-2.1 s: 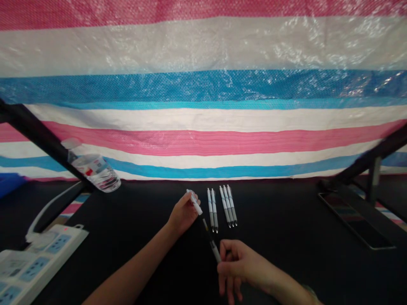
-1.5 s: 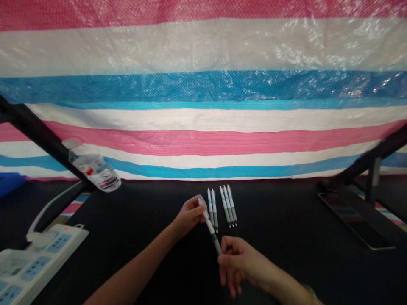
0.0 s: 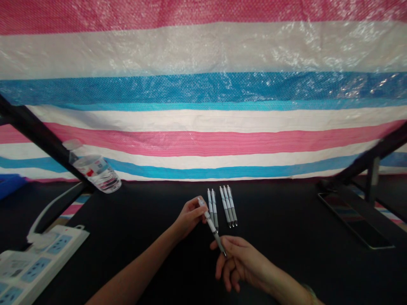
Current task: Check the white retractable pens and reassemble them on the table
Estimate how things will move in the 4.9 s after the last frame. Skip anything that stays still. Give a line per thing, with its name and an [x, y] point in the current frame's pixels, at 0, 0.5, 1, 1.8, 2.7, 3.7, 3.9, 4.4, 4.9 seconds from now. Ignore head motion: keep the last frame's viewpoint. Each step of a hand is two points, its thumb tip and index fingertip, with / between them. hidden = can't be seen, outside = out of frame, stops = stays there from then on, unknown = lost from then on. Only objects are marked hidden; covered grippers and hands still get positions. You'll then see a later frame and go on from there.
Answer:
white retractable pen with grey grip: [212, 227] [212, 227] [213, 228] [214, 225] [208, 224] [208, 219] [206, 217] [204, 209] [207, 208]
left hand: [208, 208]/[204, 211] [208, 207]/[204, 211] [208, 207]/[205, 211] [208, 206]/[207, 210] [210, 208]/[207, 194] [208, 204]/[203, 190] [206, 202]/[201, 188] [203, 198]/[198, 185] [204, 202]/[202, 190]
right hand: [221, 238]/[215, 251] [217, 250]/[220, 250] [219, 244]/[220, 253] [220, 239]/[221, 263] [219, 240]/[215, 240] stops

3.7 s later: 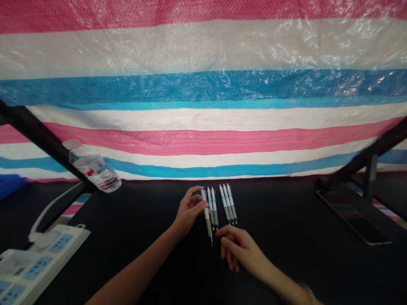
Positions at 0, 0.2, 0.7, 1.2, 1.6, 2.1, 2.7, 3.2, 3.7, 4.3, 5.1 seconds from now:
white retractable pen with grey grip: [207, 217] [206, 215] [204, 207] stops
white retractable pen with grey grip: [225, 205] [225, 205] [225, 205] [225, 205] [225, 205] [225, 205] [227, 214] [225, 209] [212, 228] [211, 237] [209, 233]
left hand: [208, 202]/[203, 189] [206, 200]/[201, 187] [203, 197]/[198, 183] [204, 200]/[202, 189] [203, 201]/[204, 193] [202, 201]/[203, 193] [201, 200]/[202, 193] [208, 205]/[208, 195] [203, 209]/[205, 211] [204, 213]/[206, 217] [203, 207]/[202, 213]
right hand: [218, 239]/[215, 239] [218, 238]/[215, 239] [218, 239]/[216, 239] [218, 240]/[216, 239] [219, 237]/[216, 237] [229, 229]/[220, 223] [228, 231]/[221, 228] [245, 212]/[249, 219] [221, 240]/[209, 249] [220, 255]/[219, 270] [216, 250]/[213, 257]

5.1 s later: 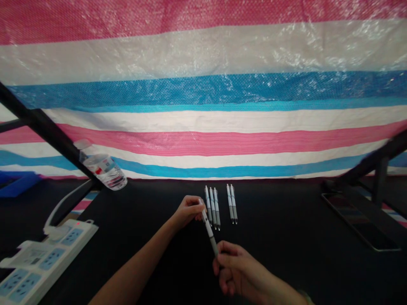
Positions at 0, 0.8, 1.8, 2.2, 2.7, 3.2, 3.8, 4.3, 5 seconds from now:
left hand: [205, 207]/[204, 213] [205, 207]/[205, 212] [195, 191]/[195, 198] [200, 197]/[199, 204] [209, 212]/[207, 213] [206, 211]/[206, 214] [206, 209]/[204, 211] stops
right hand: [218, 249]/[214, 256] [217, 249]/[211, 258] [214, 268]/[218, 263] [215, 261]/[219, 260] [217, 253]/[221, 256] [217, 250]/[214, 262] [217, 248]/[215, 255] [219, 245]/[216, 260] [218, 243]/[216, 261]

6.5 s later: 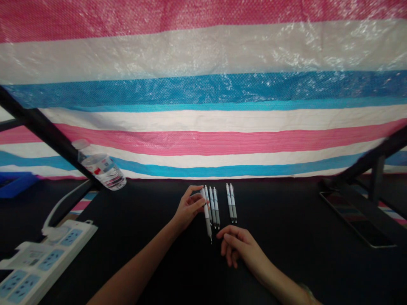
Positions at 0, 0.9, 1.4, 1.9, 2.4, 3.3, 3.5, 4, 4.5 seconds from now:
white retractable pen with grey grip: [207, 216] [206, 205] [204, 211] [209, 209] stops
white retractable pen with grey grip: [230, 203] [230, 203] [230, 203] [230, 203] [231, 212] [218, 241] [218, 245] [220, 240] [219, 238]
left hand: [206, 200]/[203, 189] [203, 196]/[198, 182] [202, 197]/[202, 193] [207, 202]/[208, 198] [210, 205]/[209, 200] [211, 237]/[206, 238] [212, 241]/[205, 243] [209, 237]/[206, 239] [208, 238]/[204, 240]
right hand: [221, 233]/[217, 239] [221, 234]/[218, 240] [225, 229]/[221, 231] [234, 227]/[221, 217] [227, 232]/[227, 234] [233, 239]/[229, 247] [233, 244]/[228, 251] [235, 243]/[229, 250] [237, 238]/[240, 246]

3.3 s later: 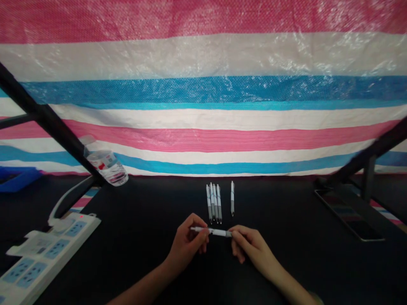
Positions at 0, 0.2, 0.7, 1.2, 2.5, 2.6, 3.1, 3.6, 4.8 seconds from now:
white retractable pen with grey grip: [216, 231] [217, 234] [218, 230] [217, 228] [216, 227] [217, 226] [216, 222] [217, 227] [214, 227]
left hand: [210, 228]/[206, 230] [211, 231]/[205, 234] [208, 228]/[205, 230] [208, 229]/[204, 231] [204, 226]/[202, 229] [203, 225]/[200, 228] [197, 221]/[194, 224] [208, 227]/[203, 230] [207, 227]/[202, 230]
right hand: [231, 230]/[227, 239] [231, 234]/[226, 242] [233, 233]/[227, 241] [235, 229]/[237, 237] [235, 230]/[237, 236] [237, 230]/[239, 232] [249, 223]/[252, 229] [235, 233]/[234, 233] [235, 233]/[231, 228]

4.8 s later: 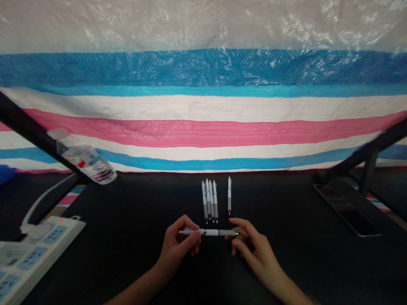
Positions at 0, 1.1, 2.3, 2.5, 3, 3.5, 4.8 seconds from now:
white retractable pen with grey grip: [210, 232] [204, 229] [203, 236] [204, 239] [203, 238] [198, 205] [200, 204]
white retractable pen with grey grip: [230, 196] [230, 196] [230, 196] [230, 196] [230, 196] [230, 196] [245, 210]
left hand: [202, 231]/[196, 233] [201, 225]/[205, 220] [206, 226]/[199, 203] [206, 227]/[200, 207] [206, 226]/[199, 208] [201, 197]/[196, 179] [198, 237]/[212, 227]
right hand: [233, 236]/[228, 229] [222, 247]/[223, 264] [221, 246]/[215, 244] [222, 247]/[215, 244] [222, 246]/[215, 245] [225, 245]/[217, 242] [265, 219]/[266, 216]

